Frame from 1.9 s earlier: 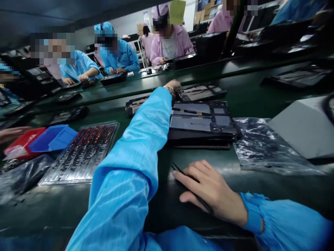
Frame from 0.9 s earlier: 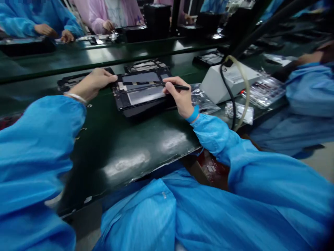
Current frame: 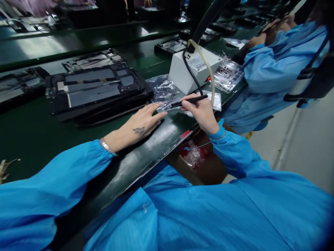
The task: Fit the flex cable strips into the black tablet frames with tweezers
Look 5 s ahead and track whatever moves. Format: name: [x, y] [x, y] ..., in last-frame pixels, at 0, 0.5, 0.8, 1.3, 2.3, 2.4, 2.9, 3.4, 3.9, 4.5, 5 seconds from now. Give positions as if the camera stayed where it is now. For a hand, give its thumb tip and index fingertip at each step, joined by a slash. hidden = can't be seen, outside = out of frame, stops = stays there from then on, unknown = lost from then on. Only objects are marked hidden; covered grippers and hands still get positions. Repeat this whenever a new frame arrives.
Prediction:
black tweezers: [188, 101] [181, 100] [183, 99] [180, 101] [317, 138] [313, 132] [257, 124] [183, 115] [188, 118] [94, 120] [99, 126]
black tablet frame: [93, 86] [93, 86] [93, 86] [93, 86] [93, 86] [93, 86] [93, 86] [103, 85] [88, 114] [94, 178] [97, 180]
black foam sheet: hidden hidden hidden hidden hidden hidden hidden hidden [94, 158] [111, 212] [111, 212]
left hand: [158, 122]/[164, 114] [159, 119]/[166, 112] [159, 119]/[165, 113] [158, 119]/[164, 112] [258, 118]/[262, 112] [272, 119]/[273, 113] [83, 76]/[83, 73] [60, 92]/[61, 100] [22, 139]/[29, 134] [42, 193]/[46, 166] [83, 165]/[95, 149]
right hand: [183, 102]/[180, 102] [175, 99]/[174, 101] [176, 99]/[175, 100] [173, 102]/[171, 103] [321, 132]/[304, 128] [325, 130]/[305, 126] [282, 119]/[282, 128] [186, 110]/[178, 114] [193, 115]/[184, 119] [80, 126]/[91, 129] [87, 134]/[97, 136]

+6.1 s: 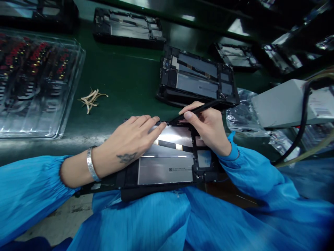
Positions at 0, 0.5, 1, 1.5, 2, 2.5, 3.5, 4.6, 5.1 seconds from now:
black tweezers: [196, 111] [202, 110] [208, 110] [158, 132] [177, 113] [170, 126] [187, 106] [206, 113] [208, 119]
black flex cable strip: hidden hidden hidden [117, 98] [152, 114] [150, 116] [151, 99] [167, 109] [166, 119]
left hand: [153, 136]/[164, 125] [29, 49]/[35, 48] [33, 58]/[32, 56] [115, 114]/[120, 106] [156, 146]/[159, 136] [140, 123]/[138, 126] [166, 109]/[150, 122] [168, 102]/[162, 107] [70, 202]/[79, 195]

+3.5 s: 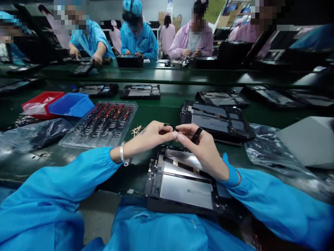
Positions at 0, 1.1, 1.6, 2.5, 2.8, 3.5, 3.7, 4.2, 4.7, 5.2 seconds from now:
black tweezers: [196, 135] [205, 138] [206, 141] [208, 148] [197, 150] [221, 156] [222, 155] [219, 156] [218, 155] [220, 153]
black flex cable strip: [174, 130] [183, 135] [182, 140] [181, 149] [172, 142] [198, 156] stops
left hand: [182, 136]/[173, 144] [183, 131]/[180, 134] [118, 192]/[123, 190] [176, 150]/[166, 158] [175, 143]/[168, 150] [175, 156]/[172, 157] [180, 156]/[180, 155] [178, 159]/[182, 154] [178, 158]/[181, 157] [181, 158]/[185, 156]
right hand: [176, 138]/[175, 133] [183, 137]/[184, 141] unknown

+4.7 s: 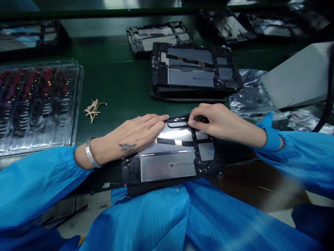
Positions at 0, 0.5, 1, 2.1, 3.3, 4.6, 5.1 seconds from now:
black tweezers: [201, 119] [204, 116] [199, 121] [178, 186] [250, 170] [258, 134] [213, 175]
black tablet frame: [170, 151] [170, 151] [170, 151] [168, 151] [171, 155] [195, 120] [171, 156]
left hand: [156, 135]/[160, 131] [158, 134]/[164, 130] [156, 133]/[170, 128] [178, 117]/[171, 121] [167, 111]/[170, 98] [159, 107]/[144, 123] [131, 115]/[136, 103]
right hand: [190, 122]/[189, 124] [189, 119]/[192, 124] [189, 122]/[191, 125] [173, 204]/[151, 164] [212, 168]/[200, 171] [233, 117]/[228, 98] [189, 182]/[170, 180]

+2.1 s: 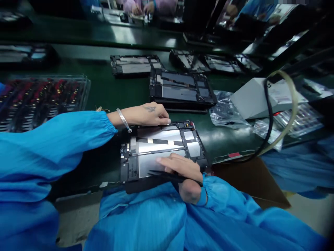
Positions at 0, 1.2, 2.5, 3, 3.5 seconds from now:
black tweezers: [172, 176] [220, 149] [225, 128] [199, 161] [176, 153]
black tablet frame: [163, 151] [166, 150] [184, 121] [166, 153] [161, 150]
left hand: [171, 122]/[165, 126] [164, 112]/[165, 105] [158, 109]/[146, 122] [133, 119]/[136, 110] [116, 145]/[116, 133]
right hand: [169, 186]/[149, 161] [198, 155]/[189, 153] [208, 117]/[205, 106] [182, 171]/[166, 169] [174, 176]/[164, 164]

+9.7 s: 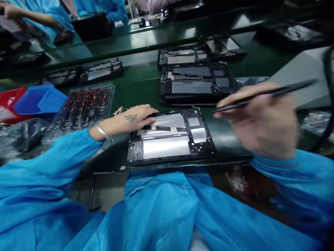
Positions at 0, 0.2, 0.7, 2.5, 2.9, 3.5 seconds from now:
black tweezers: [290, 136] [179, 98] [179, 103] hidden [185, 98] [152, 108]
black tablet frame: [170, 135] [164, 142] stops
left hand: [156, 117]/[159, 113] [156, 120]/[161, 116] [155, 122]/[161, 120] [90, 95]/[92, 93] [93, 96]/[95, 94] [149, 134]/[152, 127]

